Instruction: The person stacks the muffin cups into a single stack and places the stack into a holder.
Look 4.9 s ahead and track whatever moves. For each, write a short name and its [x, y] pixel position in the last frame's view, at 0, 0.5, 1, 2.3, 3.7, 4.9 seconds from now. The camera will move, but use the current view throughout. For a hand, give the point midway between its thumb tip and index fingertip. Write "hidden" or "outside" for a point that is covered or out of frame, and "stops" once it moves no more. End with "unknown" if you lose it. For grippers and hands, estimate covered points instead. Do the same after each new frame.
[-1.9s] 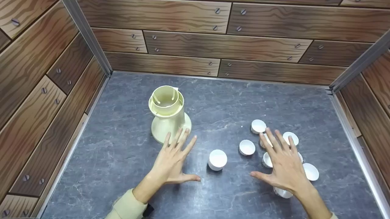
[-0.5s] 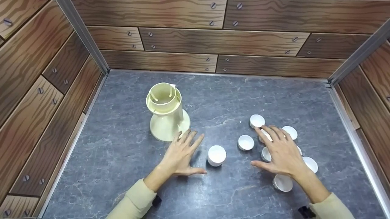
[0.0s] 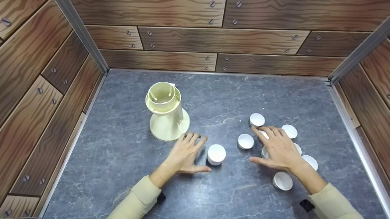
right hand: [254, 145] [252, 144] [251, 143] [248, 144] [248, 145] [243, 147]

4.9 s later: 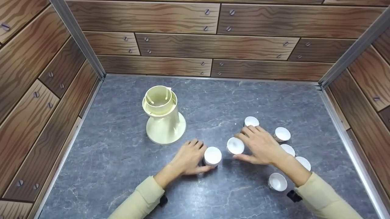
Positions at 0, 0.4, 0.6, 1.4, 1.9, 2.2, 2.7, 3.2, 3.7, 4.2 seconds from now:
small white muffin cup: [235, 146] [232, 146] [230, 146] [221, 150] [217, 153] [216, 154] [214, 154] stops
right hand: [239, 149] [236, 149] [234, 149] [225, 153] [222, 155] [221, 156] [219, 156] stops

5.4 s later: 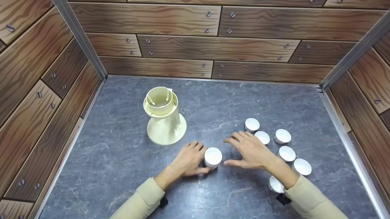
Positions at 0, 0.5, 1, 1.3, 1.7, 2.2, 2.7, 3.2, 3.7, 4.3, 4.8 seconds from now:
right hand: [228, 153] [236, 148] [243, 143] [247, 139] [252, 133] [254, 129] stops

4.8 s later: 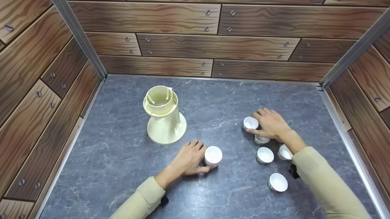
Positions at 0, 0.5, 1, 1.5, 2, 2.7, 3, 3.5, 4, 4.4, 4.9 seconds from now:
small white muffin cup: [250, 123] [250, 125] [247, 127] [242, 130] [235, 135] [227, 142] [223, 144] [218, 149] [216, 153] stops
right hand: [253, 126] [253, 127] [250, 129] [244, 133] [239, 138] [230, 144] [227, 147] [222, 152] [220, 155] stops

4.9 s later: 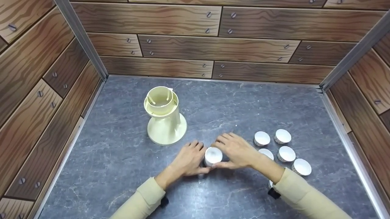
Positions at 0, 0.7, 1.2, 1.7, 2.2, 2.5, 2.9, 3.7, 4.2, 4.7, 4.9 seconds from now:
right hand: [217, 158] [217, 157] [218, 157] [227, 153] [240, 146] [247, 143] [255, 138] [261, 137] [265, 139] stops

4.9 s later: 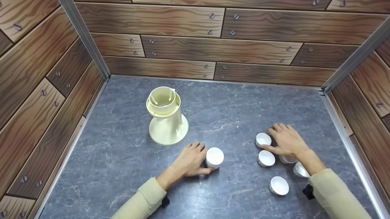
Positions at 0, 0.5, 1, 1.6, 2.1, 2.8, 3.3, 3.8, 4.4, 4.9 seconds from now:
small white muffin cup: [263, 140] [263, 140] [263, 139] [263, 139] [262, 138] [257, 138] [251, 138] [246, 139] [240, 140] [235, 143]
right hand: [267, 141] [267, 141] [267, 141] [267, 140] [265, 140] [261, 141] [256, 141] [251, 141] [245, 142] [240, 145]

